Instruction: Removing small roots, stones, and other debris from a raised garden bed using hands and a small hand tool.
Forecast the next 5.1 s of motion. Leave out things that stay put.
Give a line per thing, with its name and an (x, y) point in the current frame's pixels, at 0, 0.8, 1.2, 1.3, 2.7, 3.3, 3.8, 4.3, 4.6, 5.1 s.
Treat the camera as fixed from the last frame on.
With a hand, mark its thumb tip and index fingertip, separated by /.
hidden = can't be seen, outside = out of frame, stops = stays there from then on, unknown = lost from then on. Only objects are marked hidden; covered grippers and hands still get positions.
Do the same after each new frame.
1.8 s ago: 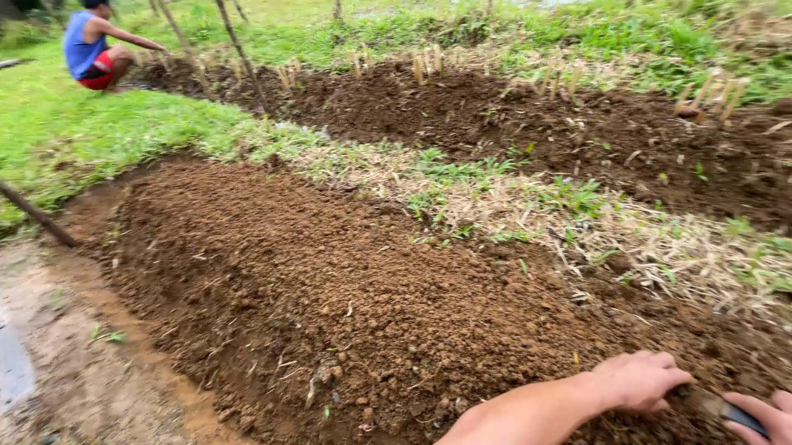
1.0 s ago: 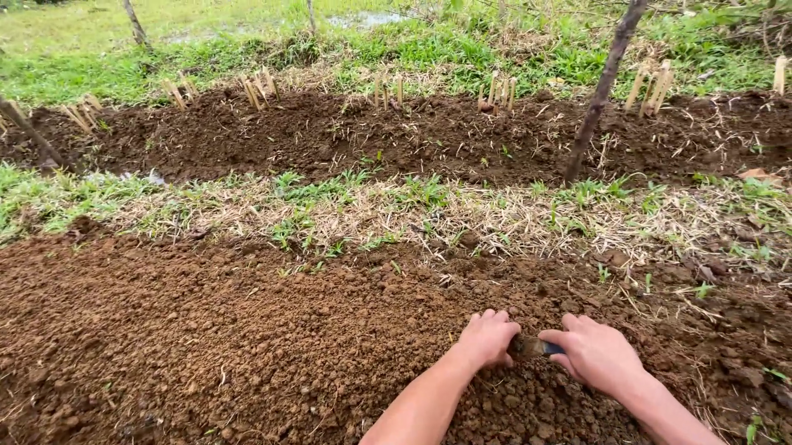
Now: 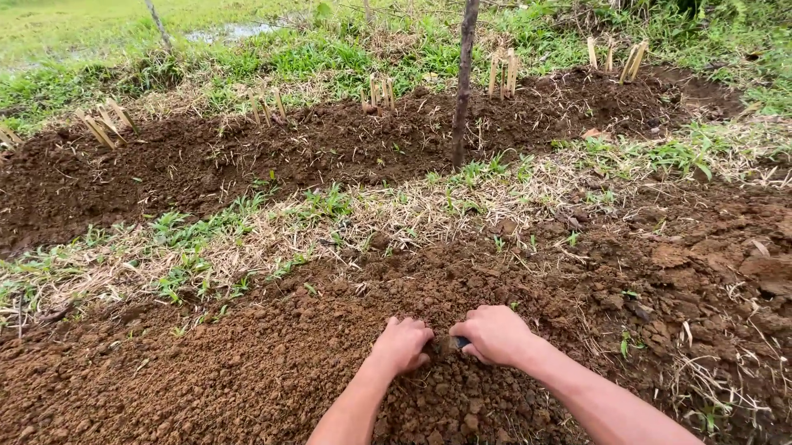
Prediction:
small hand trowel with dark handle: (452, 342) (522, 253) (497, 287) (499, 290) (456, 287) (391, 341) (367, 337) (316, 371) (345, 357) (415, 337)
left hand: (427, 362)/(428, 348) (432, 372)/(422, 326) (429, 372)/(421, 327) (429, 372)/(422, 327) (429, 375)/(424, 329) (336, 370)/(337, 355) (292, 383)/(287, 368) (295, 386)/(279, 377) (342, 394)/(318, 370) (402, 362)/(398, 333)
right hand: (463, 354)/(455, 338) (515, 267)/(520, 257) (495, 299)/(493, 288) (498, 304)/(495, 294) (456, 300)/(454, 295) (393, 352)/(395, 352) (374, 343)/(378, 339) (318, 381)/(320, 375) (353, 364)/(357, 359) (422, 340)/(419, 331)

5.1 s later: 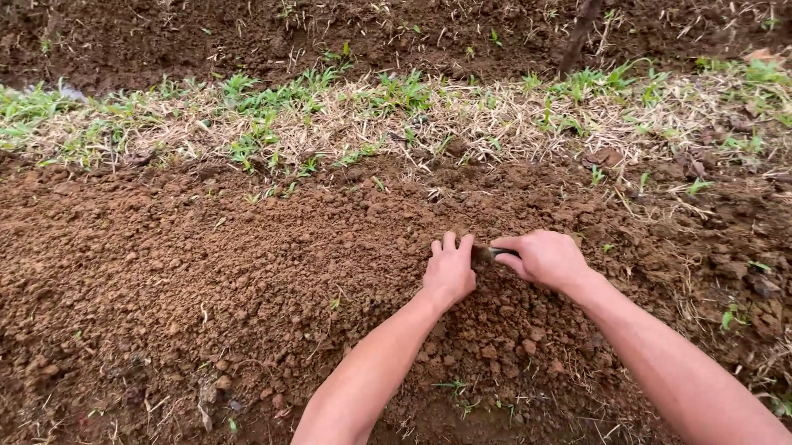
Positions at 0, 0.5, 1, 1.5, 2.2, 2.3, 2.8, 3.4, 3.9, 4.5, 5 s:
small hand trowel with dark handle: (489, 252) (587, 246) (603, 197) (543, 233) (529, 204) (530, 206) (555, 206) (548, 231) (540, 213) (549, 184) (528, 222)
left hand: (466, 273)/(467, 244) (537, 333)/(553, 293) (528, 281)/(512, 243) (514, 282)/(497, 232) (505, 282)/(492, 241) stops
right hand: (497, 257)/(493, 248) (595, 253)/(592, 247) (599, 205)/(601, 195) (544, 241)/(540, 239) (527, 210)/(522, 203) (527, 216)/(523, 210) (560, 217)/(556, 214) (549, 240)/(547, 239) (538, 219)/(535, 215) (551, 195)/(547, 190) (527, 227)/(527, 231)

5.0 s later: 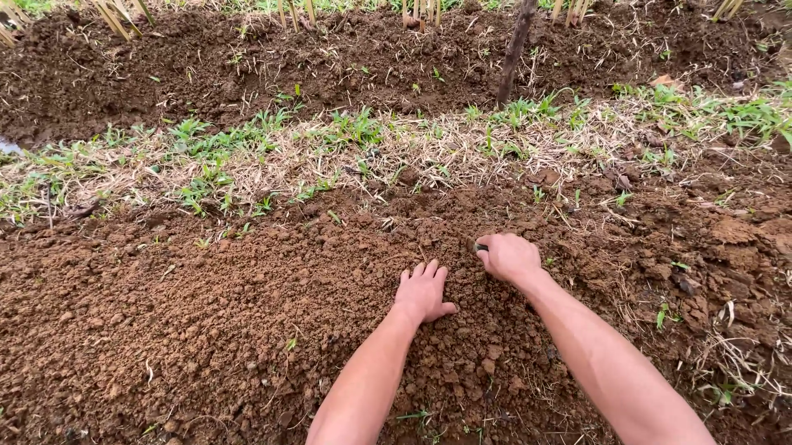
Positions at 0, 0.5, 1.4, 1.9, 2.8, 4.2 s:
small hand trowel with dark handle: (478, 247) (494, 272) (516, 307) (549, 293) (618, 262) (625, 411)
left hand: (458, 309)/(445, 271) (455, 304)/(448, 277) (500, 317)/(507, 292) (500, 320)/(507, 298) (487, 321)/(509, 302) (601, 420)/(622, 411)
right hand: (477, 253)/(478, 256) (495, 273)/(497, 271) (538, 320)/(540, 323) (522, 327)/(524, 333) (621, 276)/(615, 267) outside/(631, 412)

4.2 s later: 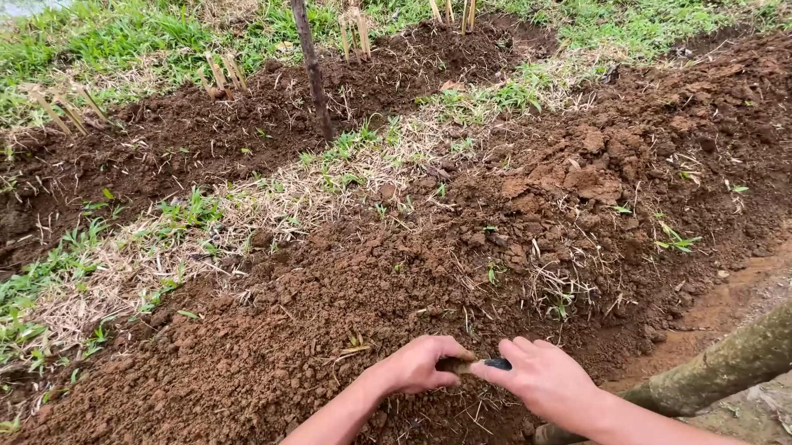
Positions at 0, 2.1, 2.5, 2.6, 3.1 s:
small hand trowel with dark handle: (473, 366) hidden hidden hidden (574, 155)

